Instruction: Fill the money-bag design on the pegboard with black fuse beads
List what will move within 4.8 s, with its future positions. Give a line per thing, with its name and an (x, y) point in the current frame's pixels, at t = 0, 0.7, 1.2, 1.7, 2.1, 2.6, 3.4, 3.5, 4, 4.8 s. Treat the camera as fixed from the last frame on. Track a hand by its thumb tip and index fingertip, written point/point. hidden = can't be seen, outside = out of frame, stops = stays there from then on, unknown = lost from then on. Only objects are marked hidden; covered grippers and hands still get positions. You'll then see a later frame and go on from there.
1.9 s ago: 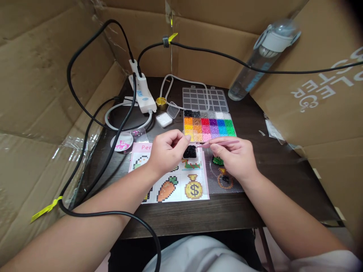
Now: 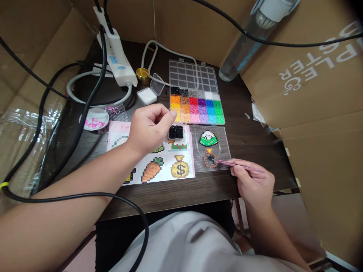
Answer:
pink tweezers: (241, 167) (222, 112) (233, 110) (227, 115) (223, 118) (207, 125) (200, 127) stops
left hand: (173, 114)/(168, 126) (172, 113)/(166, 126) (172, 112)/(168, 123) (172, 113)/(157, 130) (172, 116)/(156, 133) (172, 116)/(153, 131) stops
right hand: (234, 166)/(232, 162) (214, 110)/(212, 109) (222, 109)/(222, 107) (217, 116)/(215, 114) (214, 117)/(211, 116) (197, 127)/(195, 125) (191, 129)/(186, 129) (192, 129)/(187, 129) (192, 129)/(189, 131) (192, 128)/(189, 131)

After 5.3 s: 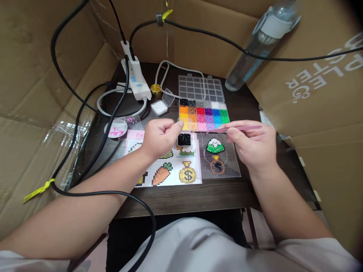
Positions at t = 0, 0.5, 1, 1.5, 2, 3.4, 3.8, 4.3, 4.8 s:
pink tweezers: (238, 129) (253, 167) (249, 168) stops
left hand: (182, 125)/(164, 138) (183, 124)/(166, 139) (183, 124)/(167, 139) (183, 125)/(166, 139) (183, 125)/(166, 139) (187, 128)/(169, 140) stops
right hand: (226, 128)/(224, 127) (246, 166)/(243, 165) (241, 168)/(238, 169) (238, 168)/(235, 169) stops

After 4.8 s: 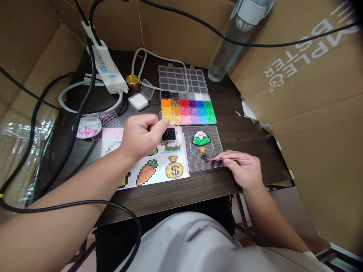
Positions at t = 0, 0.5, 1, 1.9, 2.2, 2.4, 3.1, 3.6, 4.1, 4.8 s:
pink tweezers: (230, 159) (230, 159) (229, 159) (230, 159) (230, 159) (230, 159) (230, 160) (229, 160) (229, 160) (249, 125)
right hand: (223, 160)/(219, 161) (223, 159)/(220, 160) (222, 160)/(219, 161) (223, 160)/(220, 160) (222, 160)/(219, 161) (222, 160)/(219, 161) (223, 161)/(220, 161) (221, 161)/(217, 162) (222, 160)/(219, 162) (244, 126)/(242, 121)

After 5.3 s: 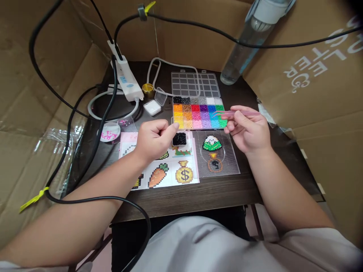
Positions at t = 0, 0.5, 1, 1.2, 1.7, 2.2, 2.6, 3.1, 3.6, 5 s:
pink tweezers: (237, 115) (240, 114) (237, 115) (236, 114) (202, 130) (201, 132) (201, 133) (200, 134) (199, 134) (250, 173)
right hand: (234, 111)/(233, 109) (234, 111)/(234, 110) (230, 113)/(230, 112) (230, 112)/(229, 112) (194, 133)/(190, 133) (192, 136)/(188, 136) (192, 136)/(188, 136) (192, 137)/(188, 136) (190, 139)/(186, 138) (243, 172)/(240, 170)

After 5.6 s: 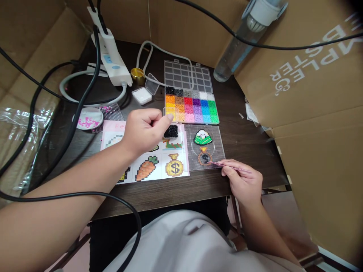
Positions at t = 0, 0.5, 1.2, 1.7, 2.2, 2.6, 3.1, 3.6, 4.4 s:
pink tweezers: (233, 168) (233, 167) (234, 164) (194, 122) (190, 126) (188, 127) (189, 128) (193, 125) (235, 161)
right hand: (225, 166)/(221, 164) (226, 166)/(224, 164) (227, 164)/(227, 161) (184, 125)/(182, 122) (181, 130)/(178, 128) (179, 132)/(175, 130) (178, 131)/(175, 131) (184, 127)/(182, 126) (228, 162)/(225, 161)

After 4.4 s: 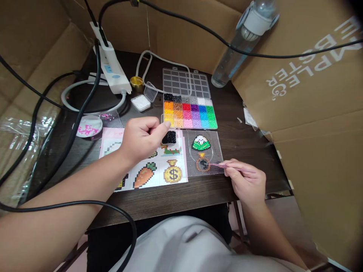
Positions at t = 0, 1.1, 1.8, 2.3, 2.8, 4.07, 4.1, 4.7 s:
pink tweezers: (234, 168) (230, 170) (218, 127) (187, 134) (188, 133) (211, 127) (215, 127) (229, 170)
right hand: (227, 168)/(223, 167) (222, 169)/(219, 169) (206, 131)/(203, 129) (178, 138)/(174, 137) (178, 138)/(174, 137) (200, 127)/(199, 125) (205, 129)/(204, 127) (223, 170)/(221, 169)

